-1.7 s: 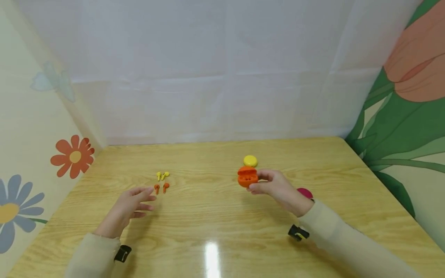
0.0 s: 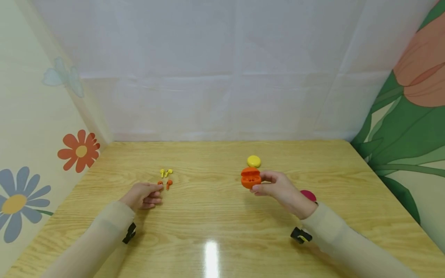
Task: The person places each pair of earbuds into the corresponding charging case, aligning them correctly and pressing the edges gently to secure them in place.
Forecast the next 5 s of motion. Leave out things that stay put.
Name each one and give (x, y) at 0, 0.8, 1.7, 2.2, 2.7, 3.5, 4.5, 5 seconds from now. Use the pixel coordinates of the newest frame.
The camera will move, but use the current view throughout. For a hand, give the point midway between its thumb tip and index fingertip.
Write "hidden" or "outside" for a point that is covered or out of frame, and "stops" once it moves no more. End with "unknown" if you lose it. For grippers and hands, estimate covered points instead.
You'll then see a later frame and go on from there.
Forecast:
orange charging case: (250, 178) (251, 178) (248, 178) (247, 177) (243, 178) (240, 179) stops
orange earbud: (160, 184) (157, 179) (159, 178) (167, 180) (178, 178) (198, 180) (217, 179) (221, 177)
left hand: (165, 189) (161, 185) (162, 185) (172, 186) (182, 185) (204, 188) (225, 186) (230, 184)
right hand: (256, 184) (256, 184) (253, 185) (252, 185) (249, 186) (245, 186) (242, 187) (241, 187)

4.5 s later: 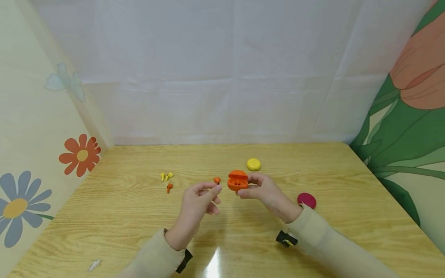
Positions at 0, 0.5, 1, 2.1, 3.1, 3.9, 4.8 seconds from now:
orange earbud: (217, 181) (221, 179) (229, 176) (233, 173) hidden hidden hidden
left hand: (225, 188) (230, 186) (237, 182) (242, 179) (215, 181) (194, 182) (175, 184)

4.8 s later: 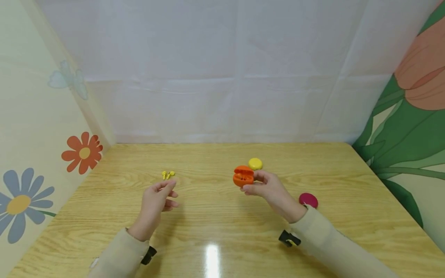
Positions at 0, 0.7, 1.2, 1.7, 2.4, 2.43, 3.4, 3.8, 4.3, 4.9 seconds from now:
orange earbud: (171, 185) (171, 185) (171, 185) (171, 185) (171, 184) (171, 184) (173, 182) (175, 181) (178, 179) (183, 180)
left hand: (177, 183) (170, 187) (169, 188) (172, 189) (175, 191) (175, 191) (177, 188) (178, 187) (181, 185) (186, 186)

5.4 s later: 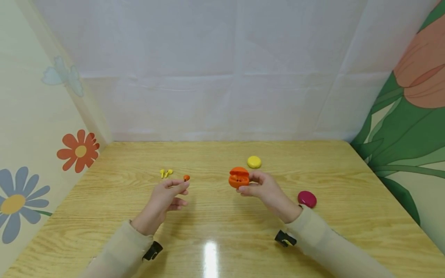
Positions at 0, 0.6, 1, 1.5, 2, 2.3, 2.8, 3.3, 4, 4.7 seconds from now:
orange earbud: (186, 178) (193, 179) (198, 179) (204, 177) (208, 177) (210, 176) (216, 176) (226, 177) hidden hidden
left hand: (189, 185) (197, 185) (202, 185) (209, 185) (212, 185) (215, 183) (221, 183) (231, 183) (241, 181) (243, 182)

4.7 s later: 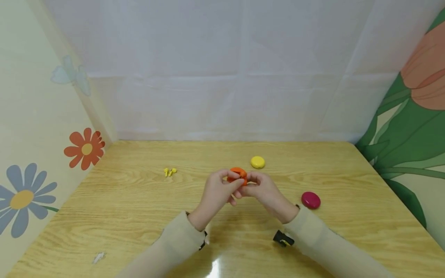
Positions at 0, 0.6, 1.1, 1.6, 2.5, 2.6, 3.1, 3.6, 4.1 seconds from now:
orange charging case: (238, 176) (240, 177) (240, 178) (239, 178) (239, 180) (239, 180) (241, 180) (245, 179) (253, 179)
left hand: (247, 182) (246, 181) (245, 185) (240, 177) (236, 174) (237, 174) (239, 175) (244, 178) (252, 179)
right hand: (241, 186) (241, 188) (241, 186) (241, 186) (243, 186) (243, 187) (245, 185) (249, 183) (262, 178)

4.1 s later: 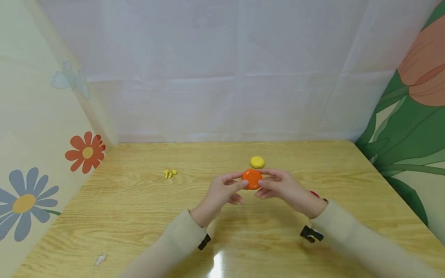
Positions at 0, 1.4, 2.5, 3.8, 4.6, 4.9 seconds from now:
orange charging case: (252, 179) (280, 178) (294, 173) (302, 174) (301, 176) (301, 178)
left hand: (251, 178) (278, 179) (294, 174) (303, 176) (303, 179) (303, 181)
right hand: (261, 178) (290, 176) (302, 173) (312, 174) (310, 178) (310, 179)

